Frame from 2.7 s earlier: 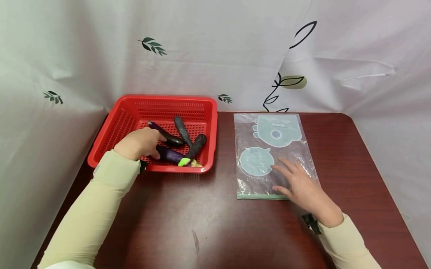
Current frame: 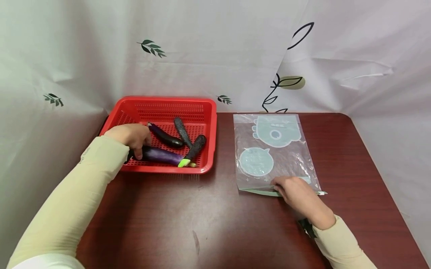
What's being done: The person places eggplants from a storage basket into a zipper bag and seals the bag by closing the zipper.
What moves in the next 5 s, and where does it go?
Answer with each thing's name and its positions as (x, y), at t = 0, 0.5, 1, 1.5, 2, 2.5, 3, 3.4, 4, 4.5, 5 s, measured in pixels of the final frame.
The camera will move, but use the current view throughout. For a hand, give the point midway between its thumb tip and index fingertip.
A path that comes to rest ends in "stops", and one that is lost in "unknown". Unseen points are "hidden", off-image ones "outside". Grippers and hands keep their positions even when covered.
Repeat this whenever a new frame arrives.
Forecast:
large purple eggplant with pale green stem: (158, 155) (152, 152) (146, 149) (147, 147) (153, 145) (160, 142) (167, 146) (174, 149) (193, 158) (207, 165) (215, 170)
left hand: (140, 153) (128, 153) (122, 150) (124, 147) (132, 147) (140, 145) (147, 149) (155, 152) (174, 160) (187, 167) (196, 172)
right hand: (273, 191) (270, 183) (271, 185) (270, 185) (270, 184) (271, 183) (271, 182) (271, 181) stops

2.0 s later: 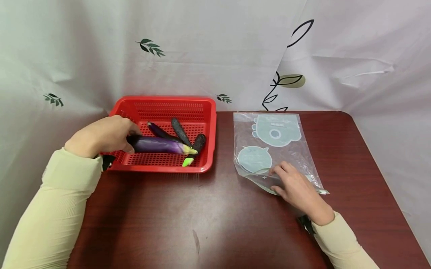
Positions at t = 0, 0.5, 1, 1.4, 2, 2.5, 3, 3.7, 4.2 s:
large purple eggplant with pale green stem: (153, 145) (159, 142) (167, 145) (174, 148) (193, 157) (206, 164) (214, 169) (224, 169) (226, 167)
left hand: (131, 146) (140, 144) (147, 149) (154, 152) (174, 159) (186, 167) (195, 171) (209, 171) (213, 169)
right hand: (270, 183) (270, 182) (271, 181) (270, 180) (269, 180) (269, 179) (268, 178) (267, 178) (271, 174)

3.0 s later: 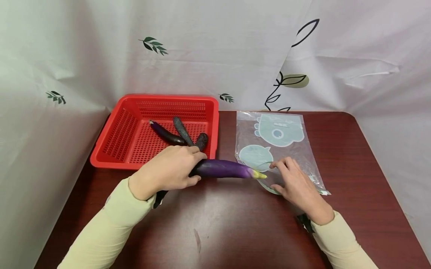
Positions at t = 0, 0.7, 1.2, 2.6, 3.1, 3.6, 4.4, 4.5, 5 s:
large purple eggplant with pale green stem: (217, 169) (226, 169) (229, 167) (239, 172) (242, 170) (246, 168) (251, 165) (252, 166) (256, 164)
left hand: (197, 171) (211, 171) (215, 169) (232, 174) (235, 171) (237, 169) (242, 166) (242, 166) (247, 165)
right hand: (271, 179) (269, 178) (274, 174) (276, 165) (276, 163) (274, 161) (274, 157) stops

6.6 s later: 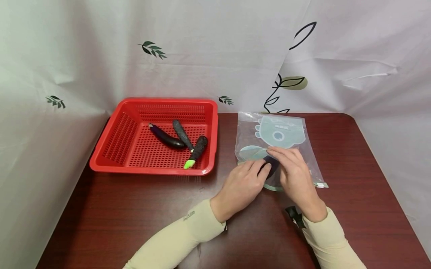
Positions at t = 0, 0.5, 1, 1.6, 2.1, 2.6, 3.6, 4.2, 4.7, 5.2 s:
large purple eggplant with pale green stem: (271, 161) (273, 159) (276, 156) (280, 153) (284, 150) stops
left hand: (265, 169) (266, 165) (269, 163) (272, 162) (275, 164) (277, 168) (273, 163) (268, 173) (269, 176) (263, 177)

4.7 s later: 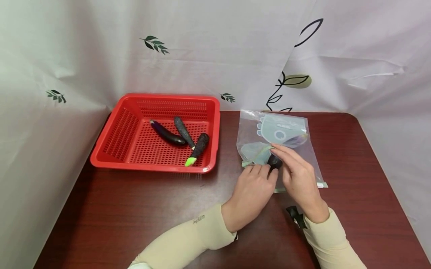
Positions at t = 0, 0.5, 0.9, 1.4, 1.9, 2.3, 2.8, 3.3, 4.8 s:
left hand: (271, 175) (265, 176) (256, 172) (245, 168) (234, 158) (225, 152) (208, 137) (191, 126) (156, 120)

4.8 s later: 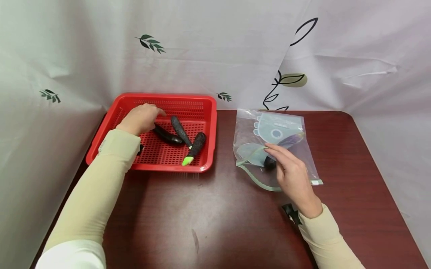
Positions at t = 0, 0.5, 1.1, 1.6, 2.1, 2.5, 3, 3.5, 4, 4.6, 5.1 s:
left hand: (153, 120) (149, 124) (151, 129) (150, 132) (148, 133) (148, 135) (144, 134) (142, 133) (142, 133) (143, 133) (146, 137)

